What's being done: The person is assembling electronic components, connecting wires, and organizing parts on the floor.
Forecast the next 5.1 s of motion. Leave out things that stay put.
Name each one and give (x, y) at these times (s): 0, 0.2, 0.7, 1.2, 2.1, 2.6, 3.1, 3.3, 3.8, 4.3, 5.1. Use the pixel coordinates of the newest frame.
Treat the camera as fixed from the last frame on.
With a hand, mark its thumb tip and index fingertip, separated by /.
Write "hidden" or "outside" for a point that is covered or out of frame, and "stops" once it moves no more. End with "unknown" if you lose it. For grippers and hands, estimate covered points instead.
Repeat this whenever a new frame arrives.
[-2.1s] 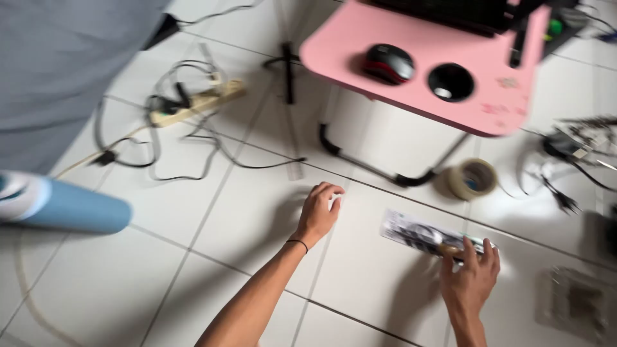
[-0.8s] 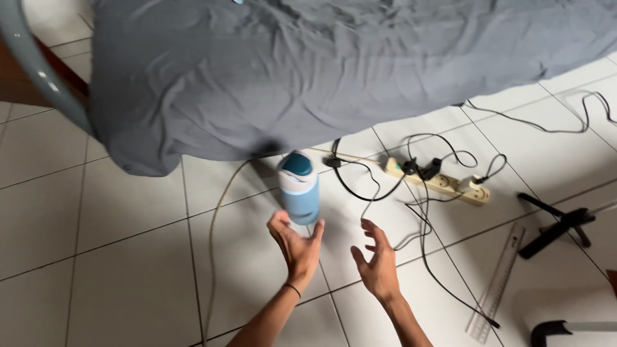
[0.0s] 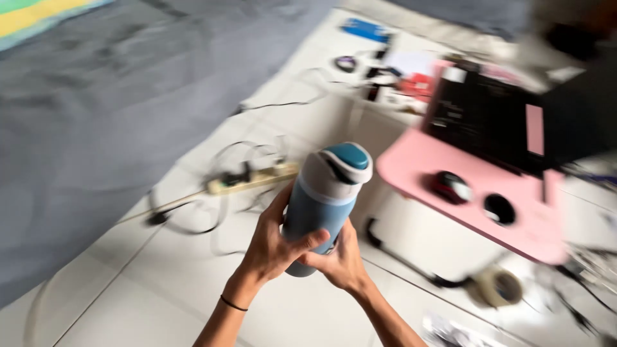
blue water bottle: (323, 207) (436, 183) hidden hidden hidden hidden hidden hidden hidden hidden hidden
cream power strip: (254, 178) (254, 178) (254, 178) (254, 178) (254, 178) (254, 178) (254, 178) (254, 178) (254, 178) (254, 178) (276, 226)
left hand: (331, 241)/(308, 180) (438, 226)/(416, 163) unknown
right hand: (297, 254)/(315, 205) (386, 229)/(416, 188) outside unknown

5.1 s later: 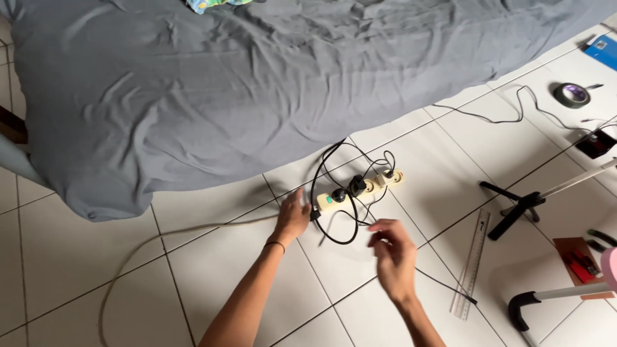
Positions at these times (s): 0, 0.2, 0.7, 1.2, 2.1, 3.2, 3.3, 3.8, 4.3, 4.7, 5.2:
cream power strip: (361, 190) (357, 193) (381, 174) stops
white charger with black cable: (384, 177) (384, 177) (384, 177) (389, 172) (406, 145) (410, 132) (410, 148) (462, 154) (469, 145) (423, 116) (411, 168)
left hand: (308, 203)/(300, 188) (309, 193)/(310, 193) (272, 189)/(269, 174) (382, 163)/(379, 163) (379, 121)/(379, 128) (409, 139)/(398, 145) (413, 157)/(408, 155) (479, 127)/(476, 140) (484, 112)/(479, 130) (418, 67)/(420, 86) (420, 158)/(419, 172)
right hand: (380, 247)/(370, 232) (431, 255)/(428, 237) (487, 249)/(469, 235) (425, 202)/(422, 182) (440, 129)/(445, 113) (472, 156)/(459, 151) (469, 152)/(450, 149) (460, 175)/(454, 163) (433, 183)/(476, 159) (457, 194)/(441, 197) (397, 184)/(404, 178)

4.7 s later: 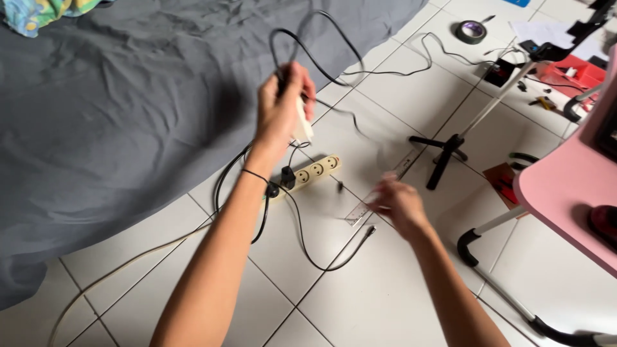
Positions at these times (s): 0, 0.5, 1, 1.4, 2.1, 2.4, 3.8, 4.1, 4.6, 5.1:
cream power strip: (301, 177) (301, 177) (301, 177) (301, 177) (297, 174) (297, 180) (296, 195) (298, 187) stops
white charger with black cable: (302, 125) (327, 175) (312, 166) (304, 162) (304, 163) (305, 170) (304, 178) stops
black adapter with thin cable: (287, 177) (287, 177) (287, 177) (287, 177) (287, 177) (287, 177) (284, 161) (312, 141) (331, 152) (334, 159)
black plug with thick cord: (272, 190) (272, 190) (272, 190) (272, 190) (274, 186) (276, 193) (273, 202) stops
left hand: (295, 64)/(307, 83) (339, 156)/(344, 170) (298, 160)/(285, 147) (287, 179)/(282, 177) (283, 190)/(279, 179) (280, 197)/(280, 189) (298, 169)/(292, 163) (322, 152)/(318, 138) (344, 163)/(330, 162) (296, 157)/(301, 156)
right hand: (390, 179)/(377, 185) (325, 188)/(334, 178) (317, 168)/(325, 168) (303, 167)/(314, 166) (302, 172)/(313, 167) (304, 179)/(314, 170) (331, 192)/(326, 180) (365, 262)/(356, 255) (334, 170)/(337, 156) (336, 171)/(342, 161)

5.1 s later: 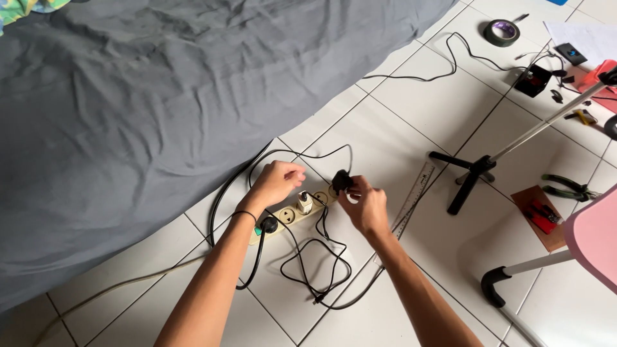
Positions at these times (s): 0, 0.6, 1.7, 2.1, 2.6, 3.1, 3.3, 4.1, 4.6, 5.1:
cream power strip: (298, 211) (298, 211) (302, 213) (304, 214) (318, 215) (306, 207) stops
black plug with thick cord: (269, 225) (269, 225) (275, 227) (276, 229) (296, 174) (347, 139) (416, 137) (343, 191) (333, 192) (329, 191)
left hand: (298, 174)/(303, 172) (243, 207)/(255, 204) (270, 230)/(274, 223) (277, 227)/(274, 222) (293, 172)/(290, 161) (281, 195)/(296, 212) (261, 190)/(256, 188) (299, 177)/(293, 176) (302, 158)/(302, 165) (300, 167)/(304, 169)
right hand: (342, 192)/(350, 180) (336, 193)/(345, 189) (328, 215)/(316, 201) (319, 217)/(315, 204) (337, 221)/(329, 208) (335, 140)/(339, 127) (404, 133)/(412, 129) (346, 190)/(348, 184) (336, 188)/(343, 192) (327, 188)/(342, 192)

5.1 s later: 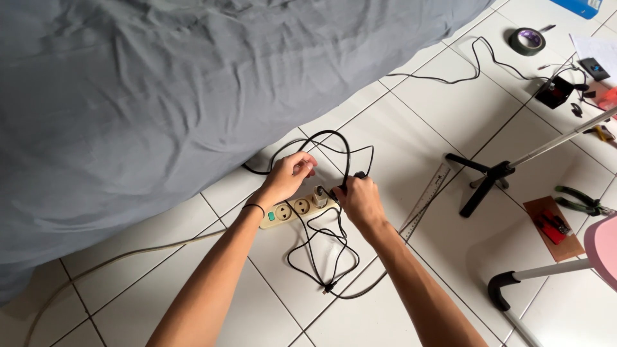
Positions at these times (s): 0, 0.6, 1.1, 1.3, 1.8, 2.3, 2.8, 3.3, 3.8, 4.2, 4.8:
cream power strip: (308, 204) (318, 210) (317, 212) (312, 214) (315, 215) (315, 215) (315, 215) (315, 215) (315, 215) (312, 213) (300, 251)
white charger with black cable: (319, 197) (322, 204) (324, 192) (279, 204) (272, 239) (277, 243) (268, 334) stops
black plug with thick cord: (338, 193) (336, 227) stops
left hand: (310, 165)/(314, 167) (329, 211)/(319, 198) (333, 198)/(327, 184) (293, 207)/(287, 195) (286, 228)/(279, 211) (293, 225)/(283, 208) (318, 246)/(323, 251) (262, 241)/(247, 215) (294, 251)/(276, 251) (276, 231)/(270, 216) (256, 267)/(256, 251)
right hand: (335, 189)/(350, 195) (343, 211)/(345, 204) (344, 238)/(329, 206) (343, 245)/(325, 226) (333, 255)/(312, 245) (358, 246)/(347, 233) (327, 276)/(328, 265) (299, 304)/(297, 270) (307, 273)/(309, 255) (340, 250)/(343, 249) (439, 90)/(439, 92)

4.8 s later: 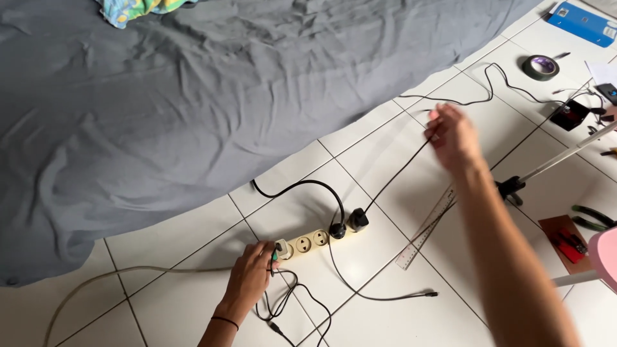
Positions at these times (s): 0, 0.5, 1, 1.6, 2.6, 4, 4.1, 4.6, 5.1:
cream power strip: (312, 241) (314, 244) (311, 254) (303, 249) (298, 229) hidden hidden hidden hidden
left hand: (272, 259)/(274, 245) (271, 276)/(275, 252) (275, 195)/(273, 197) (270, 284)/(273, 256) (283, 251)/(277, 253) unknown
right hand: (440, 106)/(441, 109) (494, 78)/(485, 74) (349, 245)/(363, 202) (346, 245)/(354, 228) (425, 235)/(429, 223) unknown

